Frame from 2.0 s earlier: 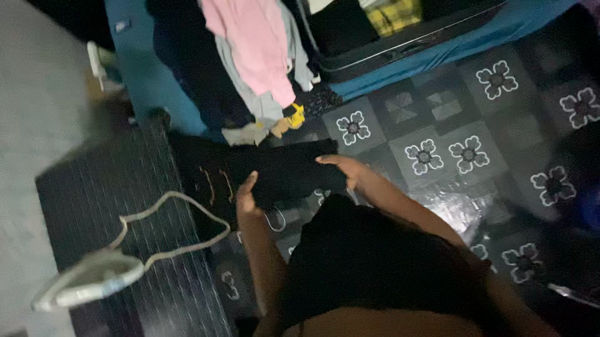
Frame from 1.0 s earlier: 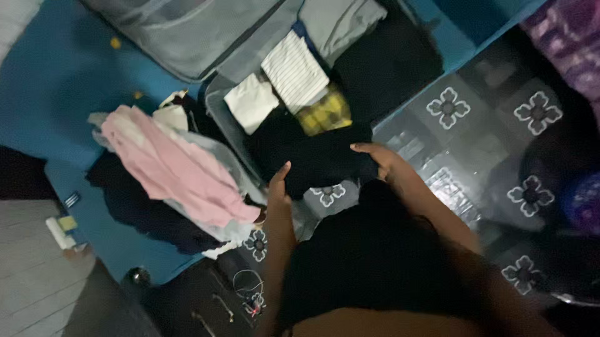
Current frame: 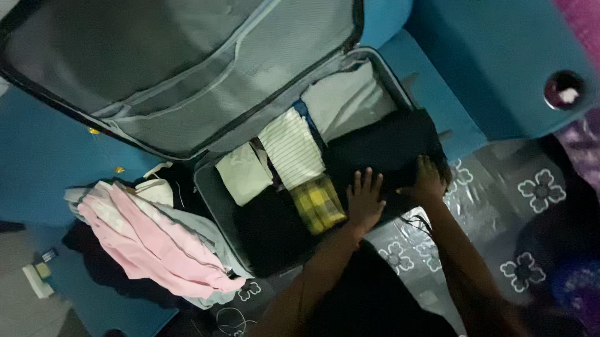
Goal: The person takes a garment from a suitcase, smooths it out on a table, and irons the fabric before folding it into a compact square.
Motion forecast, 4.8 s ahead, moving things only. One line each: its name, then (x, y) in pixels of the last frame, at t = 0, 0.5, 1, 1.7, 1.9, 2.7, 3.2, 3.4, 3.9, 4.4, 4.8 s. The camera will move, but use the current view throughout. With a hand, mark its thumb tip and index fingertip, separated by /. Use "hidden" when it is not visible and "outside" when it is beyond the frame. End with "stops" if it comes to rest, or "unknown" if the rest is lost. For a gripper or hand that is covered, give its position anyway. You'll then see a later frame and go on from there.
folded black garment: (386, 157) (386, 163) (371, 170) (371, 170) (371, 170) (371, 170) (371, 170) (371, 170) hidden hidden hidden
pink zip-up jacket: (150, 242) (150, 242) (150, 242) (150, 242) (150, 242) (177, 231) (172, 301) outside outside outside outside
left hand: (387, 200)/(380, 173) (383, 199)/(381, 172) (323, 223)/(304, 211) (244, 260)/(224, 257) (202, 261)/(182, 263) (188, 249)/(176, 239) (203, 325)/outside outside outside outside outside
right hand: (397, 192)/(423, 153) (404, 176)/(427, 154) (329, 216)/(330, 193) (241, 245)/(236, 234) (216, 252)/(213, 241) (177, 235)/(185, 224) (172, 325)/(171, 304) outside outside outside outside

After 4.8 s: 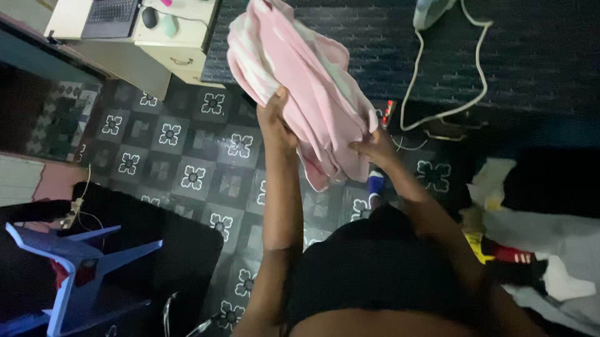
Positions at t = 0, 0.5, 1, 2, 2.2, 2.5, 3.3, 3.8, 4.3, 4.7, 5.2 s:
pink zip-up jacket: (305, 94) (294, 15) outside (294, 1) outside outside outside outside stops
left hand: (283, 93)/(280, 70) outside outside (297, 34)/(297, 32) (270, 18)/(268, 16) (260, 45)/(255, 43) (298, 15)/(298, 5) outside outside stops
right hand: (352, 145)/(361, 115) (354, 48)/(354, 34) outside (354, 27)/(352, 26) (356, 10)/(363, 0) outside outside outside outside outside outside

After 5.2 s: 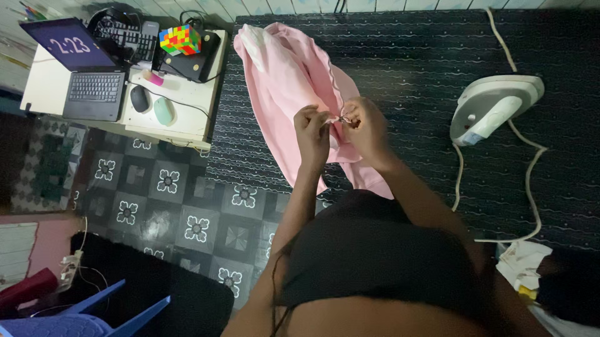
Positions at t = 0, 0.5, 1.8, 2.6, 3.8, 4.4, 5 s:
left hand: (330, 123)/(333, 116) (330, 128)/(330, 116) (333, 117)/(329, 112) (340, 127)/(335, 121) (336, 129)/(330, 124) (326, 123)/(329, 126) (318, 116)/(319, 122)
right hand: (344, 118)/(349, 104) (342, 122)/(344, 108) (338, 117)/(344, 113) (341, 122)/(341, 122) stops

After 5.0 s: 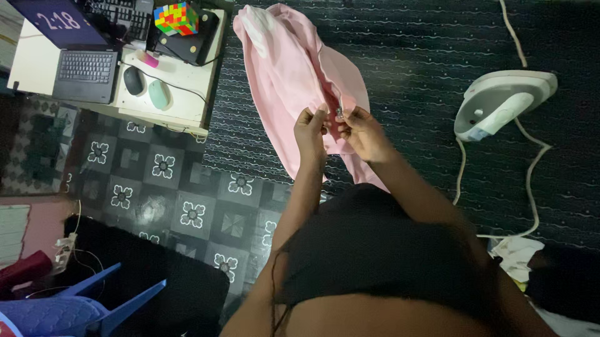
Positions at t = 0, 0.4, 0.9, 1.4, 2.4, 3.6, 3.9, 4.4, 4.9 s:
left hand: (322, 106)/(323, 113) (327, 106)/(328, 113) (327, 105)/(324, 118) (329, 105)/(327, 115) (332, 105)/(327, 118) (342, 121)/(325, 108) (339, 112)/(337, 107) (326, 102)/(324, 100) (334, 89)/(333, 88)

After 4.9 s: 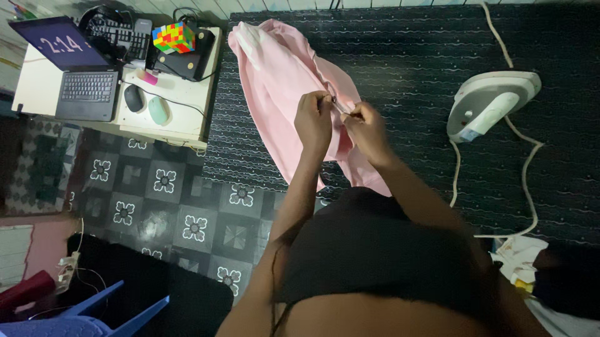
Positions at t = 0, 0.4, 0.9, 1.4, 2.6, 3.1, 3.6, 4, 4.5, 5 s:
pink zip-up jacket: (294, 92) (297, 93) (298, 93) (297, 96) (300, 97) (297, 96) (298, 96) (300, 98) stops
left hand: (326, 97)/(325, 96) (334, 113)/(330, 114) (333, 124)/(330, 121) (334, 133)/(331, 132) (335, 135)/(333, 131) (329, 134)/(326, 132) (328, 123)/(326, 112) (333, 118)/(328, 126) (343, 133)/(336, 126) (344, 134)/(340, 130)
right hand: (342, 116)/(349, 119) (341, 116)/(343, 112) (346, 114)/(332, 118) (340, 121)/(336, 117) (342, 118)/(339, 114) (338, 129)/(339, 116) (347, 134)/(345, 113) (350, 138)/(346, 115) (351, 137)/(351, 119) (351, 137)/(351, 112)

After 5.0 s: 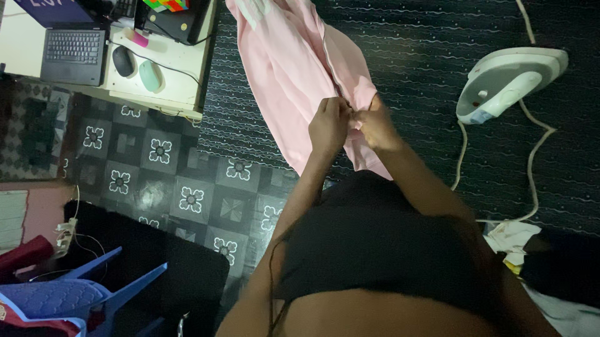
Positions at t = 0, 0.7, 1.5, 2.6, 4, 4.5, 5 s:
pink zip-up jacket: (306, 73) (318, 80) (344, 82) (343, 97) (336, 118) (351, 128) (386, 126)
white and grey clothes iron: (507, 82) (507, 82) (507, 82) (507, 82) (507, 82) (507, 84) (537, 59)
left hand: (348, 111)/(344, 107) (290, 49)/(283, 51) (231, 44)/(228, 48) (300, 73)/(290, 57) (305, 124)/(309, 107) (351, 120)/(344, 92) (386, 96)/(369, 95)
right hand: (355, 115)/(357, 87) (374, 116)/(370, 86) (458, 93)/(459, 75) (361, 106)/(363, 88) (397, 135)/(404, 122) (468, 114)/(499, 113) (500, 94)/(521, 85)

